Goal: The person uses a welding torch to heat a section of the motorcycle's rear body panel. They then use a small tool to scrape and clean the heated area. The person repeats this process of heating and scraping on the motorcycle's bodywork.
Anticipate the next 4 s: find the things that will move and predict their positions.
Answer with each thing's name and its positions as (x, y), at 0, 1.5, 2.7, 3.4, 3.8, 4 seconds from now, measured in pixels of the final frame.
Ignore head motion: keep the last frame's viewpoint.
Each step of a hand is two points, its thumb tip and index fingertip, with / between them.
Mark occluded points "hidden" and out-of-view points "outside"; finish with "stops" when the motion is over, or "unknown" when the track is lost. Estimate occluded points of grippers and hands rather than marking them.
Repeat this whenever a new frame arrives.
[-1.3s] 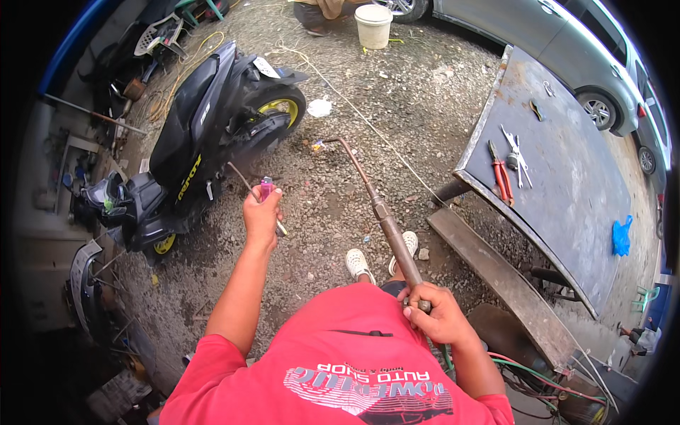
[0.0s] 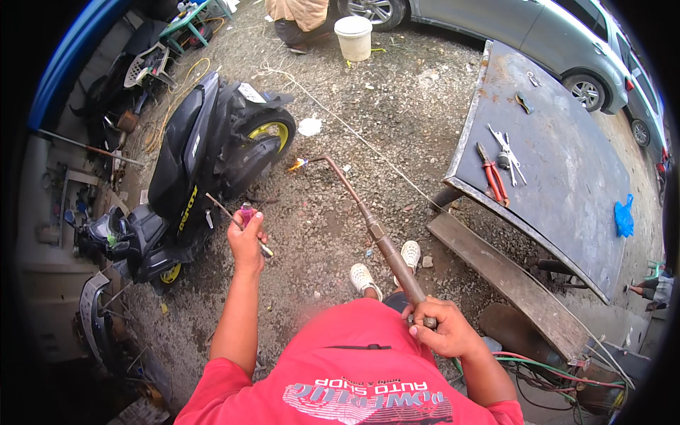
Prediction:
gas welding torch: (377, 232) (537, 144) (531, 149) (531, 149) (531, 149) hidden
pink lighter and metal scraping rod: (245, 219) (290, 181) (221, 164) (174, 143) (185, 134) (184, 134)
thin bent metal wire: (275, 186) (309, 140) hidden hidden hidden hidden
left hand: (259, 213)/(254, 213) (306, 167)/(304, 169) (222, 156)/(227, 155) (179, 147)/(175, 144) (187, 132)/(182, 128) (185, 134)/(181, 130)
right hand: (413, 331)/(424, 328) (524, 178)/(532, 164) (222, 147)/(222, 151) (213, 136)/(216, 139) (212, 122)/(217, 123) (210, 114)/(215, 113)

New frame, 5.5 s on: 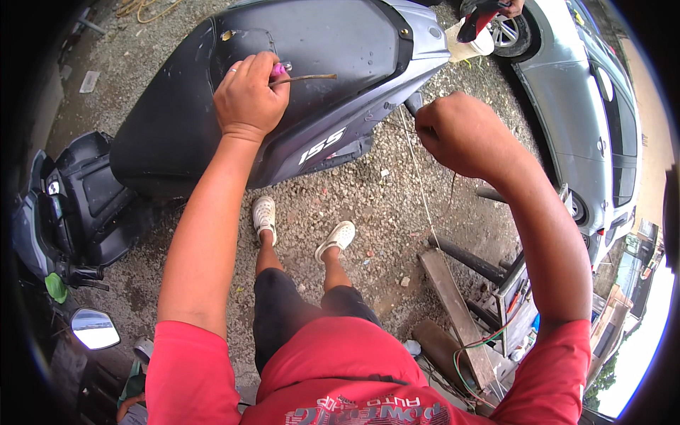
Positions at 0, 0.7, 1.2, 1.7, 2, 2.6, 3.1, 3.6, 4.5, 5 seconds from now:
pink lighter and metal scraping rod: hidden (278, 74) (277, 73) (278, 73) (277, 72) (279, 73) (277, 74) (384, 28) (380, 64) (373, 60)
dark blue and red rag: (478, 21) (478, 21) (478, 21) (478, 21) (478, 21) (478, 21) (478, 21) (394, 20) (391, 82) (390, 79)
thin bent metal wire: (453, 187) (452, 182) (451, 181) (452, 177) (451, 172) (450, 168) (450, 170) hidden hidden hidden
right hand: (434, 131)/(433, 135) (433, 125)/(435, 130) (434, 124)/(435, 126) (432, 118)/(436, 123) (432, 114)/(437, 119) (429, 111)/(435, 115) (431, 110)/(432, 114) (424, 112)/(431, 116) (421, 109)/(425, 111) (419, 109)/(421, 110)

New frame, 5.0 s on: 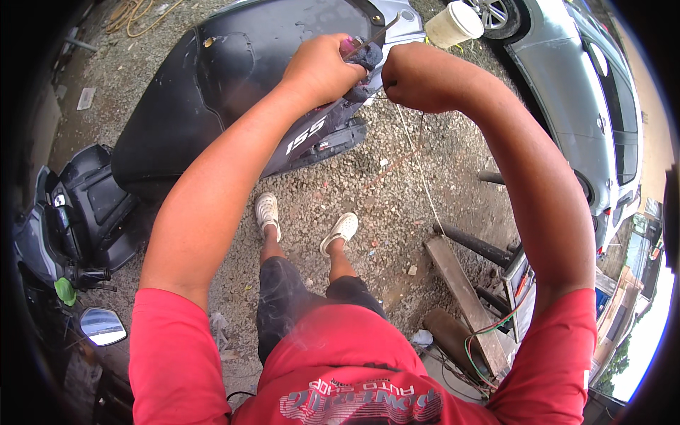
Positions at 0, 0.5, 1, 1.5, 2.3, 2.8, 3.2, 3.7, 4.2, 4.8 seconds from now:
pink lighter and metal scraping rod: (348, 49) (342, 45) (327, 43) (337, 48) (335, 48) (331, 53) (341, 53) (343, 54) (342, 53) (333, 51)
thin bent metal wire: hidden (420, 126) (416, 133) (415, 127) (413, 119) stops
left hand: (357, 69)/(351, 58) (373, 61)/(362, 52) (363, 62)/(356, 48) (365, 75)/(362, 57) (362, 80)/(360, 62) (357, 84)/(355, 64) (360, 82)/(358, 63) (359, 78)/(356, 58) (363, 81)/(361, 59) (353, 71)/(351, 53)

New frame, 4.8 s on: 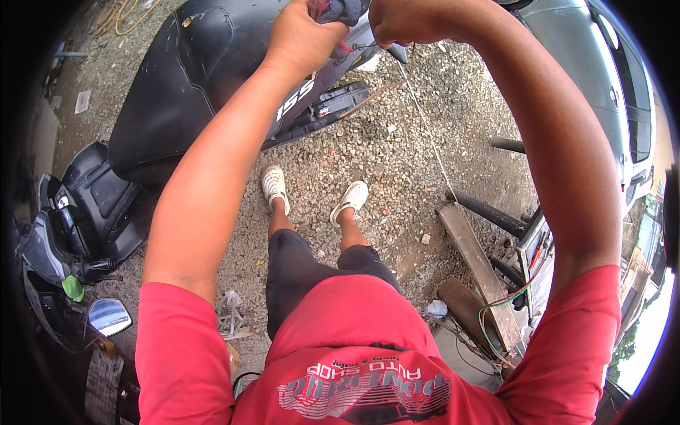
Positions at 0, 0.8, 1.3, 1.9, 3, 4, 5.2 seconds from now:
pink lighter and metal scraping rod: (316, 10) (322, 11) (297, 15) (309, 17) (309, 9) (319, 9) (315, 26)
dark blue and red rag: (342, 13) (344, 16) (323, 30) (334, 32) (331, 21) (340, 25) (332, 40)
thin bent metal wire: (407, 71) (398, 70) (373, 80) (359, 83) (348, 72) (387, 28) (448, 123)
left hand: (339, 28)/(335, 10) (347, 27)/(346, 10) (339, 39)/(336, 29) (343, 47)/(343, 28) (347, 30)/(342, 18) (350, 33)/(348, 21) (338, 55)/(337, 42)
right hand: (384, 36)/(391, 36) (378, 35)/(385, 35) (378, 35)/(389, 32) (385, 42)/(395, 37) (368, 45)/(384, 49) (370, 21)/(380, 29) (435, 81)/(420, 72)

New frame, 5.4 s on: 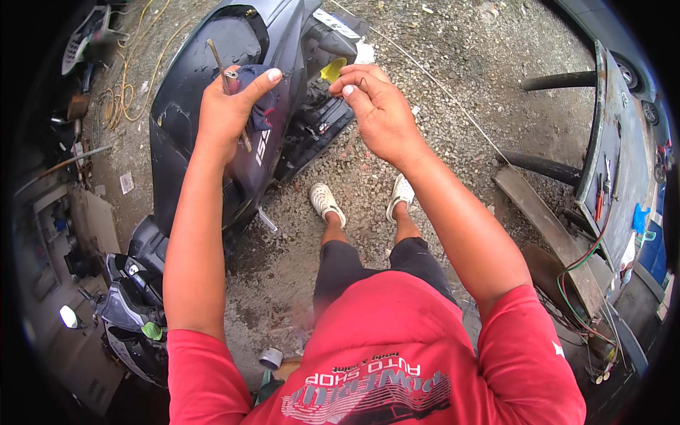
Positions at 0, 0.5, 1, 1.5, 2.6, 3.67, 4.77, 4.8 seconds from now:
pink lighter and metal scraping rod: (229, 81) (226, 84) hidden hidden hidden outside outside outside
dark blue and red rag: (255, 87) (258, 69) (277, 77) (283, 67) hidden outside hidden hidden
left hand: (273, 71)/(264, 80) (247, 41)/(248, 45) (258, 30)/(262, 43) (255, 23)/(259, 35) (251, 27)/(250, 36) outside outside outside
right hand: (351, 90)/(336, 85) (256, 79)/(264, 53) (265, 73)/(258, 52) (272, 64)/(262, 50) (251, 74)/(248, 50) (504, 217)/(498, 217) (558, 104)/(553, 103) (559, 103)/(553, 103)

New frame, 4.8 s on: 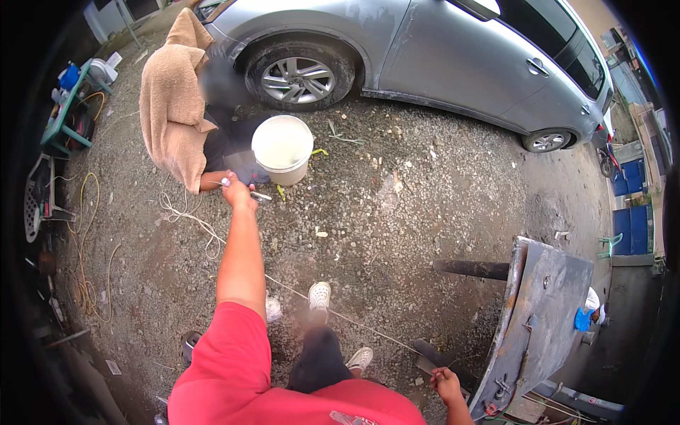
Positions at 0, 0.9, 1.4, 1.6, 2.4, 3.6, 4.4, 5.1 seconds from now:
gas welding torch: (521, 367) (521, 367) (521, 367) (521, 367) (521, 367) (529, 342) (514, 413) outside
pink lighter and metal scraping rod: (242, 189) (345, 385) outside outside outside hidden outside outside
dark blue and red rag: (245, 167) (231, 54) outside stops
left hand: (229, 172)/(230, 173) (354, 391)/(345, 389) outside outside outside outside outside outside
right hand: (437, 373)/(432, 373) (519, 327)/(529, 316) (450, 370)/(449, 356) (448, 386)/(448, 372) outside/(446, 417) (524, 359)/(521, 358) outside/(506, 420) outside

